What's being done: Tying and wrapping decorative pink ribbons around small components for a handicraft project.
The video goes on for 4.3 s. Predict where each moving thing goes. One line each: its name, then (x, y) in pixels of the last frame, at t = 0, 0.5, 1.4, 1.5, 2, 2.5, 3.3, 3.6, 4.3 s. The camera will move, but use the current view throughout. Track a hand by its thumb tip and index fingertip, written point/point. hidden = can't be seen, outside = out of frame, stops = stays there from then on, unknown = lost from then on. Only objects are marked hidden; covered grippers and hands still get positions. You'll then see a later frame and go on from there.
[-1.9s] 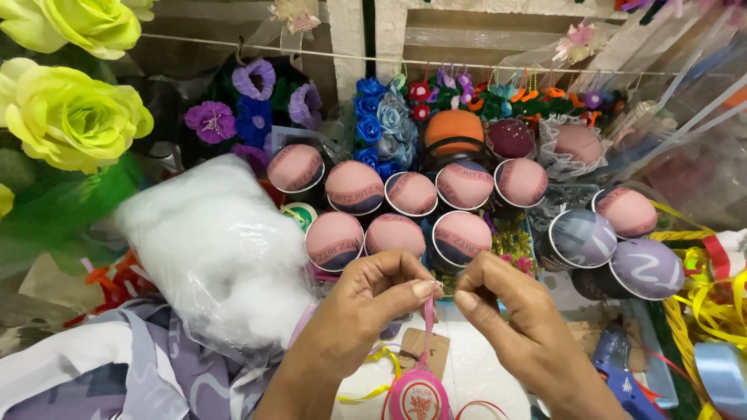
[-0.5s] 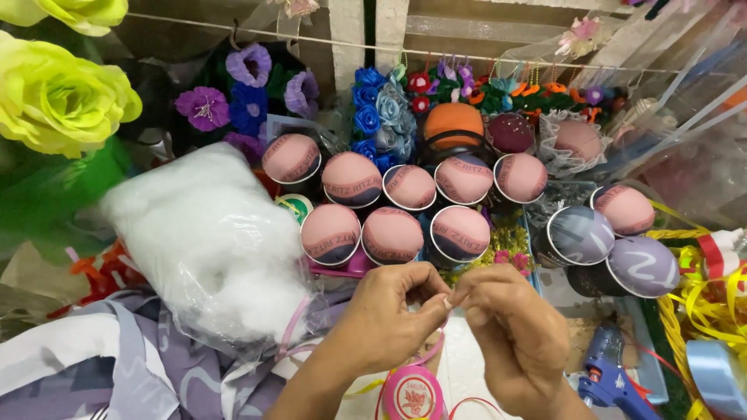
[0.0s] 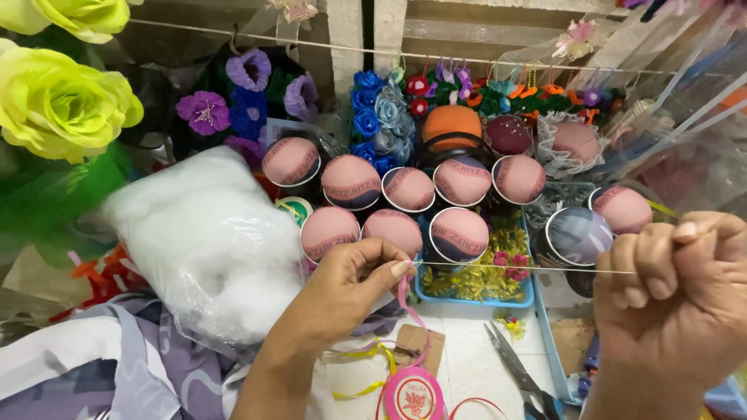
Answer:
thin pink ribbon: (404, 294) (401, 285) (421, 314) (423, 316) (425, 319) (431, 326) (435, 318) (430, 304) (411, 289)
sewing needle with white thread: (549, 268) (564, 266) (448, 291) (448, 291) (446, 292) (449, 303) (446, 288) (445, 276) (522, 278)
left hand: (406, 263)/(411, 279) (403, 255)/(405, 265) (426, 290)/(436, 299) (429, 292)/(436, 300) (429, 293)/(438, 302) (436, 305)/(443, 310) (438, 294)/(446, 303) (435, 279)/(436, 289) (410, 260)/(415, 272)
right hand: (690, 232)/(683, 239) (741, 262)/(740, 300) (463, 282)/(466, 297) (459, 281)/(464, 299) (456, 286)/(460, 301) (455, 303)/(457, 314) (450, 286)/(454, 302) (457, 288)/(451, 273) (638, 246)/(628, 252)

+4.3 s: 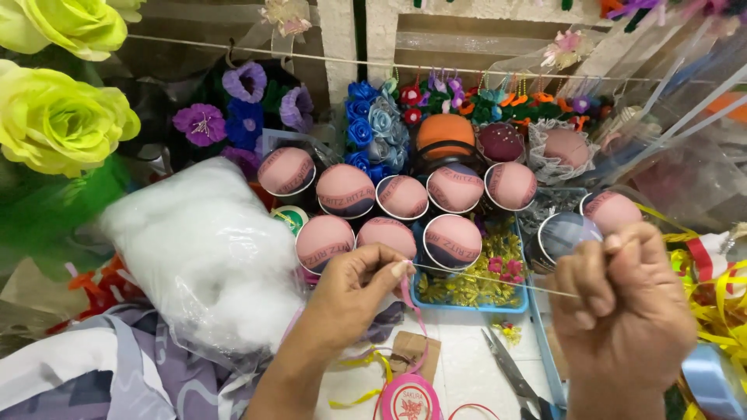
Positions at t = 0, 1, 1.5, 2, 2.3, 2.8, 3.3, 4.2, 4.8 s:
thin pink ribbon: (406, 294) (441, 301) (444, 298) (442, 295) (438, 292) (440, 294) (442, 297) (451, 305) (437, 292)
left hand: (406, 265)/(411, 277) (439, 296)/(438, 306) (443, 307)/(447, 301) (436, 297)/(439, 311) (435, 298)/(440, 305) (435, 296)/(440, 301) (438, 297)/(432, 310) (446, 305)/(448, 321) (432, 298)/(440, 309)
right hand: (624, 250)/(615, 255) (455, 299)/(443, 288) (457, 297)/(459, 304) (456, 294)/(456, 295) (458, 295)/(450, 292) (462, 300)/(453, 289) (458, 303)/(453, 296) (467, 307)/(458, 304) (460, 304)/(447, 286)

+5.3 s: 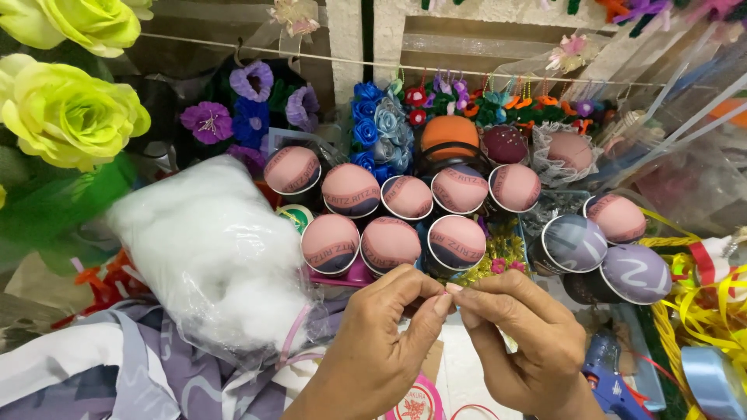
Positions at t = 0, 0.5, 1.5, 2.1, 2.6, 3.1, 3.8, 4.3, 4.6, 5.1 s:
thin pink ribbon: (449, 296) (454, 299) (445, 307) (443, 311) (439, 311) stops
sewing needle with white thread: hidden hidden hidden hidden (462, 304) (449, 293) stops
left hand: (447, 297)/(450, 308) (450, 303)/(453, 305) (445, 302)/(452, 307) (445, 295)/(448, 307) (438, 291)/(445, 297) stops
right hand: (469, 307)/(457, 295) (464, 300)/(461, 293) (462, 305)/(461, 303) (464, 307)/(457, 298) (489, 302)/(517, 231) (463, 300)/(454, 294) (466, 297)/(468, 310) stops

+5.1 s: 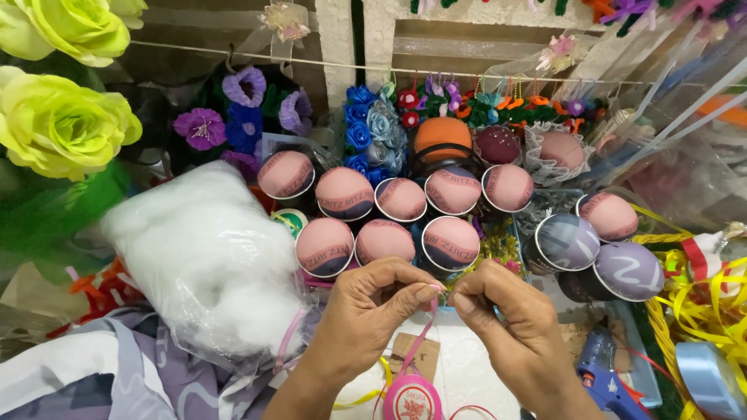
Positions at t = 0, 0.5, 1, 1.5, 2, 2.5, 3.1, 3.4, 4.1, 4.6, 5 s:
right hand: (457, 296)/(462, 311) (460, 297)/(464, 309) (458, 292)/(465, 309) (463, 293)/(463, 312) (455, 291)/(450, 300) (454, 293)/(462, 311) (454, 290)/(454, 303) (448, 294)/(457, 312) (444, 300)/(456, 317) (447, 294)/(463, 312) (446, 293)/(458, 310)

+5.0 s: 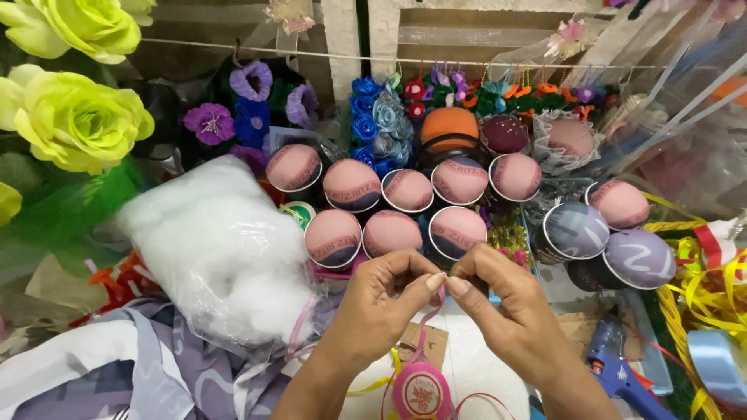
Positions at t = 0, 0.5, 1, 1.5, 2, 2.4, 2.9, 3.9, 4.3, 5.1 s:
thin pink ribbon: (440, 297) (447, 292) (422, 292) (403, 286) (430, 297) (447, 303) (452, 298) (446, 306) (447, 303) (447, 283)
sewing needle with white thread: (448, 278) (449, 281) (512, 283) (556, 271) (540, 251) hidden hidden (457, 275) (461, 273) hidden
left hand: (443, 277)/(441, 294) (444, 293)/(451, 298) (419, 265)/(423, 279) (395, 251)/(403, 261) (427, 278)/(433, 295) (446, 293)/(443, 303) (450, 295)/(453, 298) (445, 296)/(453, 287) (443, 290)/(453, 285) (443, 284)/(449, 281)
right hand: (452, 281)/(464, 298) (456, 276)/(457, 284) (635, 256)/(619, 257) (744, 253)/(730, 313) (563, 249)/(551, 244) (460, 296)/(453, 287) (463, 287)/(463, 295) (466, 292)/(461, 291) (463, 290)/(459, 292) (461, 281)/(451, 279)

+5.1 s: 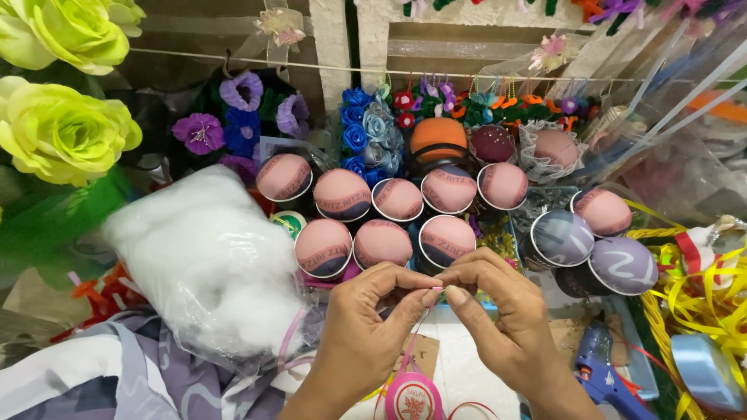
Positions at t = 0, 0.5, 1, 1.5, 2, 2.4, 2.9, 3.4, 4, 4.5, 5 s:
thin pink ribbon: (438, 291) (440, 291) (439, 292) (441, 294) (446, 300) (448, 303) (448, 297) (447, 293) (441, 294) (438, 312) (433, 307)
left hand: (434, 292)/(440, 289) (436, 293)/(439, 293) (437, 295)/(435, 297) (439, 297)/(435, 299) (446, 302)/(433, 302) (448, 306)/(434, 301) (455, 315)/(454, 305) (445, 301)/(448, 313) (441, 302)/(439, 312) (440, 299)/(441, 316) (432, 294)/(437, 301)
right hand: (452, 289)/(442, 287) (453, 291)/(442, 281) (453, 291)/(443, 285) (453, 294)/(449, 293) (456, 298)/(459, 306) (458, 302)/(454, 310) (464, 290)/(460, 303) (461, 291)/(459, 299) (457, 293)/(453, 295) (456, 300)/(450, 299) (453, 298)/(440, 289)

